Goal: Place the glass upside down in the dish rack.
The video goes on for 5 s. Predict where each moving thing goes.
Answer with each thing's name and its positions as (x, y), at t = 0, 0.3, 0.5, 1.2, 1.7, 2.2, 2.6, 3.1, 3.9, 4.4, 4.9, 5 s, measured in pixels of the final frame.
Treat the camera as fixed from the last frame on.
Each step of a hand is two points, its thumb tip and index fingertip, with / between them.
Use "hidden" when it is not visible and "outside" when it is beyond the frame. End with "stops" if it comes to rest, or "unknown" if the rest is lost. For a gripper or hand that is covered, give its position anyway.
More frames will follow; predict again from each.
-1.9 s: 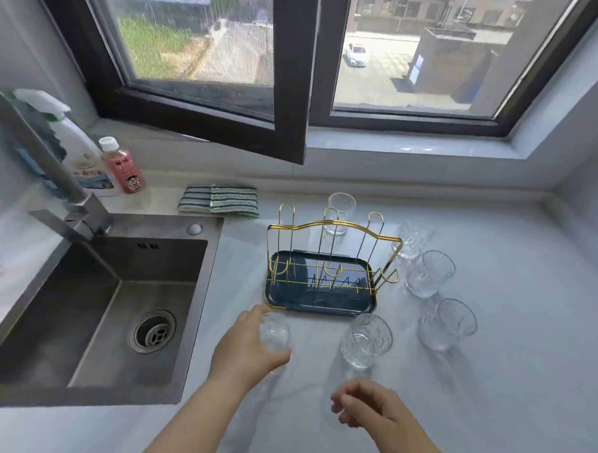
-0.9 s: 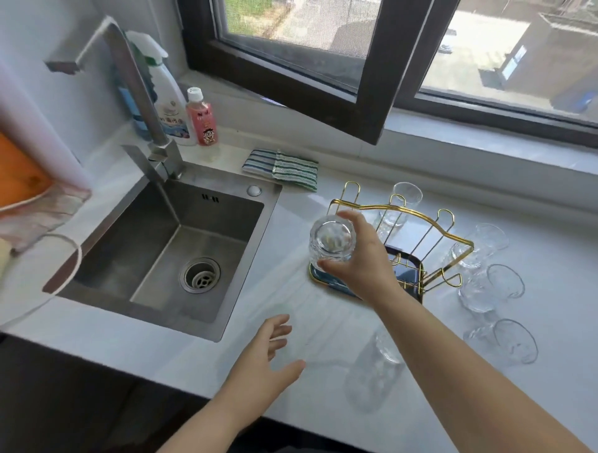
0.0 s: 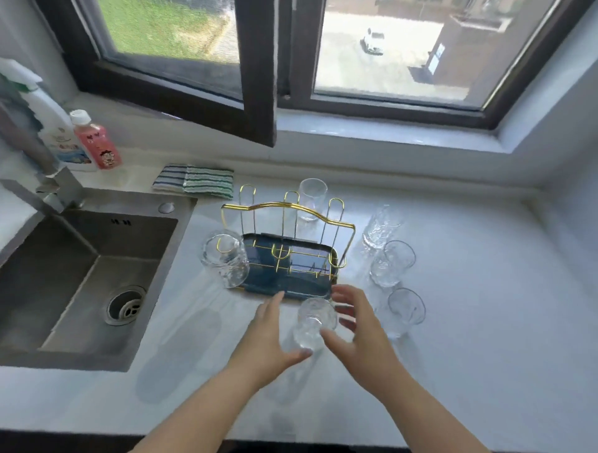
clear patterned glass: (315, 323) (316, 321) (315, 322) (285, 239) (280, 256) (280, 260) stops
clear patterned glass: (401, 312) (401, 312) (401, 312) (401, 312) (401, 312) (401, 312) (401, 312) (427, 317) (341, 258) (334, 269) stops
left hand: (312, 347)/(283, 287) (325, 343)/(312, 292) (322, 344)/(316, 296) (258, 359)/(251, 308) (255, 353)/(253, 311) (280, 361)/(277, 320) (412, 336)/(386, 277) (442, 336)/(429, 290) (321, 353)/(294, 311) (330, 354)/(307, 315) (345, 359)/(330, 322) (348, 359)/(337, 323)
right hand: (320, 331)/(327, 292) (351, 356)/(357, 330) (348, 345)/(345, 341) (256, 260)/(292, 207) (254, 270)/(287, 223) (262, 278)/(295, 227) (432, 391)/(444, 367) (471, 390)/(466, 381) (326, 281)/(340, 224) (323, 292)/(336, 236) (391, 281)/(422, 254) (381, 278)/(412, 251)

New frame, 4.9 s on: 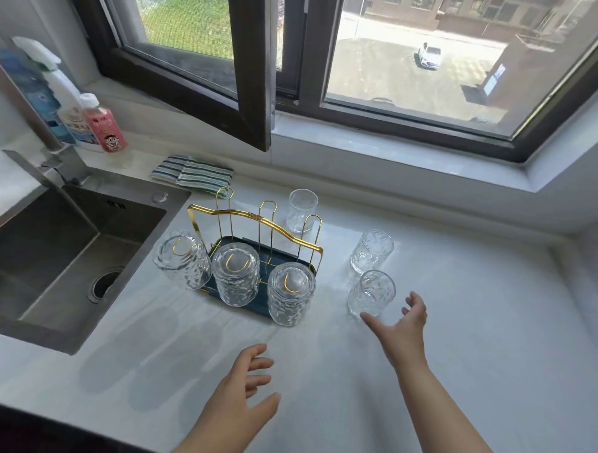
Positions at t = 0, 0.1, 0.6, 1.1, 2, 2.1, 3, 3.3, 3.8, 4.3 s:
clear patterned glass: (371, 294) (371, 294) (375, 294) (376, 321) (324, 202) (316, 211) (309, 232) stops
clear patterned glass: (371, 252) (371, 252) (371, 252) (371, 252) (371, 252) (371, 252) (371, 252) (370, 252) (381, 263) (233, 173)
left hand: (279, 394)/(273, 349) (282, 394)/(278, 352) (320, 352)/(330, 360) (383, 310)/(386, 317) (300, 386)/(299, 349) (294, 387)/(292, 351) (304, 391)/(302, 358) (303, 394)/(300, 362) (337, 325)/(340, 333) (232, 186)/(241, 154)
right hand: (362, 314)/(405, 290) (353, 309)/(395, 285) (349, 308)/(385, 276) (421, 371)/(425, 311) (305, 215)/(330, 180) (300, 224)/(320, 192) (366, 247)/(394, 222) (354, 255)/(389, 233) (364, 286)/(411, 242) (306, 358)/(354, 293)

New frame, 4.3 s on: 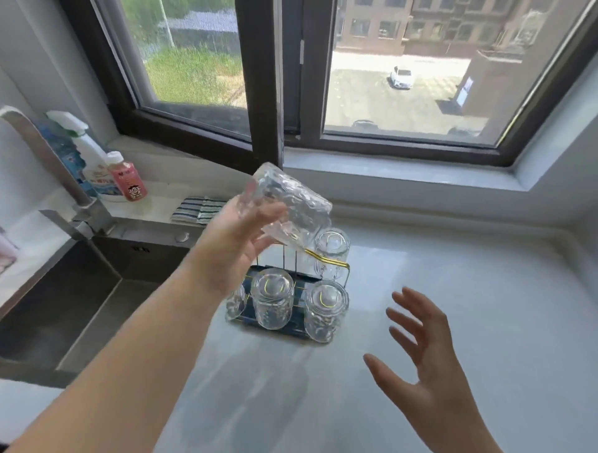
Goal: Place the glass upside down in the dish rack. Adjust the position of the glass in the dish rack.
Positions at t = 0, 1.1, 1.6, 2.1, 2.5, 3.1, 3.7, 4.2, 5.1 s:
clear patterned glass: (285, 206) (291, 241) stops
clear patterned glass: (316, 229) (316, 229) (316, 229) (316, 229) (313, 227) (394, 229) (277, 273) (235, 194) (247, 234)
left hand: (292, 216)/(279, 189) (293, 256)/(287, 220) (293, 235)/(285, 199) (286, 335)/(283, 322) (298, 356)/(294, 345) (357, 347)/(361, 345) (279, 277)/(288, 252) (248, 215)/(233, 181) (251, 252)/(255, 222)
right hand: (361, 361)/(396, 295) (405, 376)/(417, 342) (402, 336)/(408, 310) (351, 234)/(359, 216) (321, 235)/(308, 204) (384, 237)/(397, 206) (293, 350)/(324, 271) (277, 372)/(293, 323) (273, 349)/(275, 329)

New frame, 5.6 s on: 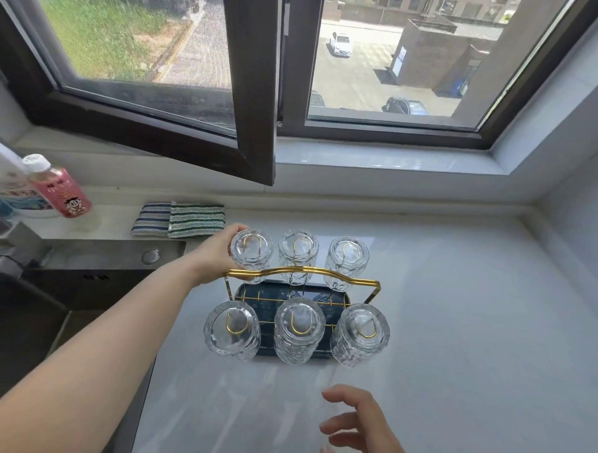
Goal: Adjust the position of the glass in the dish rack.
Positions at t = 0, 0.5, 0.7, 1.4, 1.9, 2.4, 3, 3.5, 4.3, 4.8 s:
left hand: (260, 279)/(258, 234) (214, 303)/(193, 276) (253, 375)/(215, 298) (259, 353)/(235, 295) (267, 354)/(239, 283) (270, 355)/(250, 291) (323, 380)/(324, 326) (320, 379)/(320, 328) (318, 381)/(317, 329) unknown
right hand: (335, 434)/(318, 388) outside/(296, 415) (294, 406)/(287, 367) (300, 370)/(301, 327) (283, 344)/(298, 293) (281, 355)/(300, 290) (345, 353)/(363, 295) (347, 351)/(366, 292) (337, 277)/(347, 240) (337, 276)/(348, 242)

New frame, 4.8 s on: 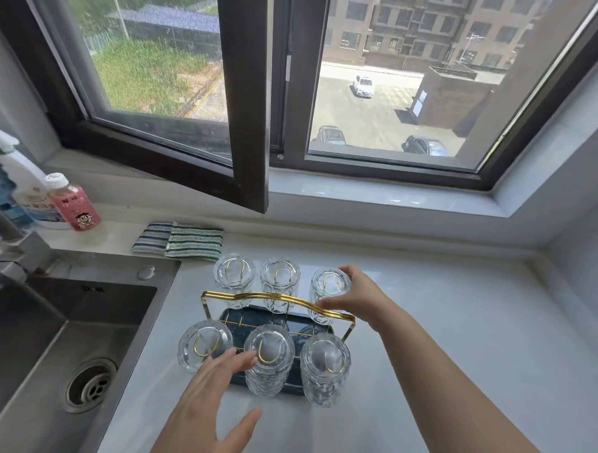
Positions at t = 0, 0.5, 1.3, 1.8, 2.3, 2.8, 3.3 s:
clear patterned glass: (279, 284) (279, 284) (279, 284) (279, 284) (278, 280) (281, 280) (278, 298)
right hand: (315, 307)/(332, 273) (329, 339)/(342, 312) (305, 392)/(338, 322) (318, 331)/(338, 303) (275, 297)/(281, 248) (275, 297)/(282, 250) (233, 291)/(239, 252)

